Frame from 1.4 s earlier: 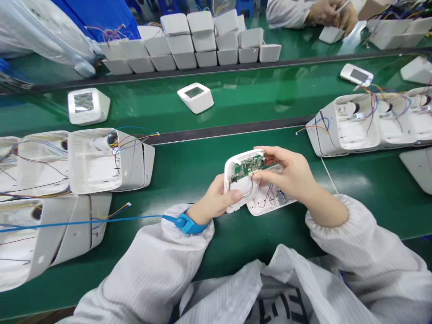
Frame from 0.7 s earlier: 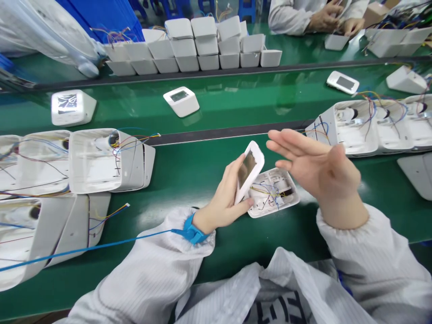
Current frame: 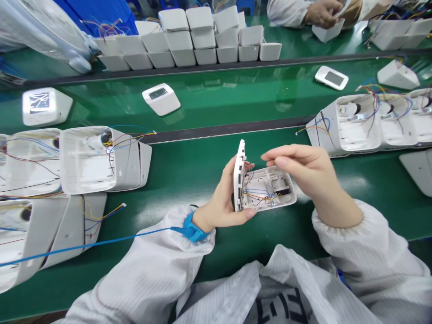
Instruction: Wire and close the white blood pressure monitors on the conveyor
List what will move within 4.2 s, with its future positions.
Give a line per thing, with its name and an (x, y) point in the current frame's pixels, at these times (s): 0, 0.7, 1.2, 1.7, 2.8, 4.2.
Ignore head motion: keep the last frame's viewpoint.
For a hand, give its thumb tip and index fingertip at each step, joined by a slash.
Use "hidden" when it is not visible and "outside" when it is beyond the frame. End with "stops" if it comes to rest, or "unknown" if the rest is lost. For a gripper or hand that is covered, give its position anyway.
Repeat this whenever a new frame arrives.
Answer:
white monitor front panel with display: (240, 175) (232, 172) (232, 171) (234, 171) hidden (261, 186)
left hand: (257, 217)/(246, 159) (245, 204)/(244, 161) (244, 203)/(247, 162) (242, 201)/(249, 167) unknown
right hand: (277, 161)/(264, 158) (250, 176)/(255, 176) (249, 176)/(250, 177) (251, 176)/(251, 180) (252, 174)/(256, 180) (260, 177)/(258, 181)

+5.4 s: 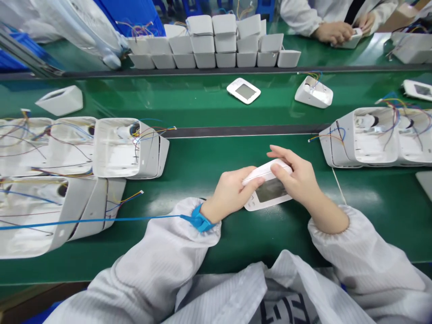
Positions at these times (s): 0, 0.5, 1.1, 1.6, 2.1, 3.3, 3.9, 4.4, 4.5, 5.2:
white monitor front panel with display: (269, 192) (271, 195) (264, 169) (250, 177) (255, 191) (259, 173) (258, 170) (256, 171) (255, 170) (246, 183)
white monitor base with wires: (269, 172) (270, 176) (254, 152) (249, 161) (253, 179) (255, 186) (255, 183) (253, 183) (252, 182) (244, 172)
left hand: (261, 177)/(262, 174) (267, 186)/(265, 178) (248, 169)/(248, 158) (257, 191)/(239, 147) (265, 203)/(247, 168) (268, 212)/(251, 173) (265, 208)/(250, 172) (265, 208)/(249, 172) (264, 206)/(248, 171) (260, 190)/(241, 164)
right hand: (268, 165)/(267, 148) (267, 167)/(266, 161) (286, 152)/(279, 135) (262, 183)/(264, 147) (262, 194)/(253, 163) (276, 166)/(269, 168) (274, 172)/(266, 172) (273, 173)/(266, 176) (272, 176)/(265, 175) (259, 187)/(254, 161)

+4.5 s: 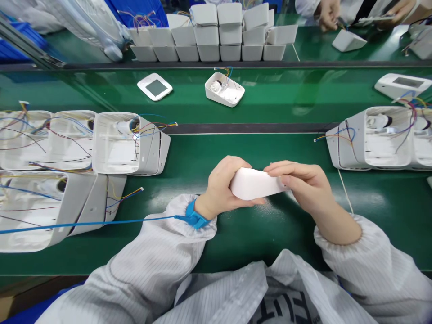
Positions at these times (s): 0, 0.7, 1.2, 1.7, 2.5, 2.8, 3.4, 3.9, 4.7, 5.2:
white monitor front panel with display: (260, 171) (250, 184) (255, 168) (248, 179) (210, 71) stops
white monitor base with wires: (257, 184) (249, 173) (253, 181) (248, 161) (219, 78) stops
white monitor front panel with display: (155, 86) (155, 86) (155, 86) (155, 86) (155, 86) (72, 38) hidden hidden (177, 88) (231, 162)
white monitor base with wires: (225, 89) (225, 89) (225, 89) (225, 89) (156, 85) (165, 96) (226, 139) (234, 163) (270, 195) (270, 195)
left hand: (269, 209)/(253, 172) (264, 193)/(245, 164) (268, 206)/(250, 170) (257, 172)/(241, 147) unknown
right hand: (278, 178)/(270, 177) (263, 188)/(260, 162) (277, 176)/(259, 168) (261, 174)/(260, 164) (184, 107)/(174, 96) (181, 115)/(183, 115) (231, 179)/(234, 183) (236, 169)/(236, 162) (291, 229)/(299, 198) (286, 182)/(281, 182)

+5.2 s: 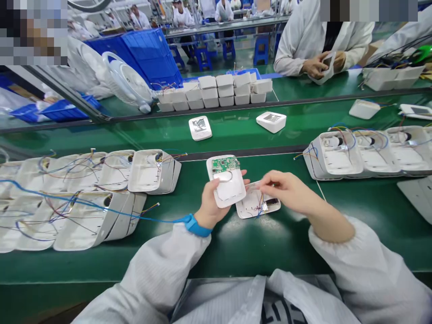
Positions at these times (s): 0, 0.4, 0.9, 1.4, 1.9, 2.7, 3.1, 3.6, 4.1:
white monitor front panel with display: (226, 180) (224, 186) (225, 190) (227, 192) (236, 196) (239, 198) (240, 196) (240, 185) (233, 180)
left hand: (221, 179)/(238, 172) (222, 189)/(239, 176) (222, 195)/(241, 182) (222, 196)/(241, 183) (236, 203)/(241, 185) (237, 202)/(250, 191) (234, 202)/(247, 186) (250, 209)/(239, 170) (238, 204)/(235, 172)
right hand: (259, 188)/(258, 189) (242, 184)/(246, 183) (253, 182)/(251, 184) (250, 183)/(251, 184) (245, 190)/(247, 194) (244, 191)/(242, 174) (244, 191)/(246, 171) (240, 193)/(235, 188) (251, 188)/(251, 190)

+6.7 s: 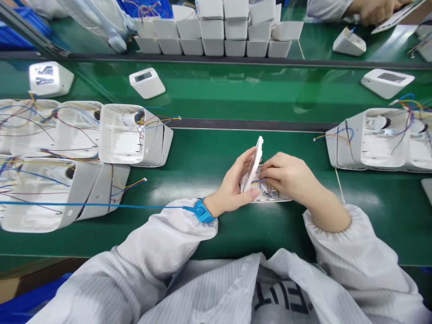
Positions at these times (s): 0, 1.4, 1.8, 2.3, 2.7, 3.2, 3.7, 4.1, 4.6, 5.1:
white monitor front panel with display: (254, 166) (276, 185) (267, 176) (257, 187) (261, 190) (255, 177) (252, 165) (249, 177) (250, 174) (269, 136)
white monitor base with wires: (270, 189) hidden hidden (261, 167) (264, 172) (256, 157) (256, 152) (252, 164) (252, 161) (258, 143)
left hand: (260, 196)/(257, 151) (267, 214)/(275, 169) (271, 196)/(265, 157) (261, 176)/(257, 172) (264, 182)/(259, 174) (251, 164)/(253, 164) (252, 170)/(238, 135) (262, 180)/(245, 150) (261, 177)/(243, 142) (265, 185)/(266, 178)
right hand: (262, 176)/(260, 179) (264, 159)/(259, 154) (269, 154)/(270, 146) (271, 160)/(267, 151) (270, 161)/(270, 160) (271, 157)/(267, 146) (259, 170)/(265, 155) (257, 173)/(256, 157) (259, 170)/(261, 152) (285, 128)/(283, 144)

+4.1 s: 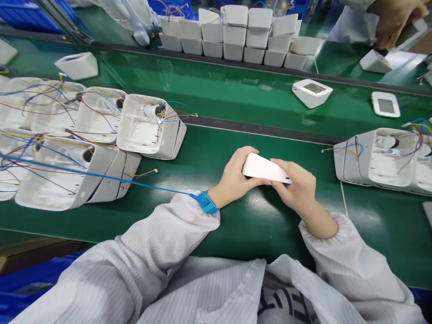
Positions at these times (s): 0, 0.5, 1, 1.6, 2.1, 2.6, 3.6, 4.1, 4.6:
white monitor front panel with display: (266, 179) (267, 176) (282, 143) (233, 80) (233, 80) (233, 80) hidden hidden hidden
white monitor base with wires: (265, 167) (266, 165) (268, 148) (234, 94) (234, 94) (234, 94) hidden hidden hidden
left hand: (272, 184)/(257, 153) (271, 181)/(257, 145) (272, 189)/(273, 183) (270, 191)/(272, 186) (268, 191)/(271, 186) (254, 168)/(254, 170) (255, 174)/(257, 177) (252, 169)/(258, 174) (254, 167)/(252, 173)
right hand: (268, 176)/(267, 162) (269, 174)/(272, 157) (297, 137)/(292, 153) (250, 148)/(246, 149) (250, 149)/(246, 145) (267, 145)/(271, 165) (260, 157)/(267, 180) (258, 153)/(259, 174) (253, 156)/(255, 172)

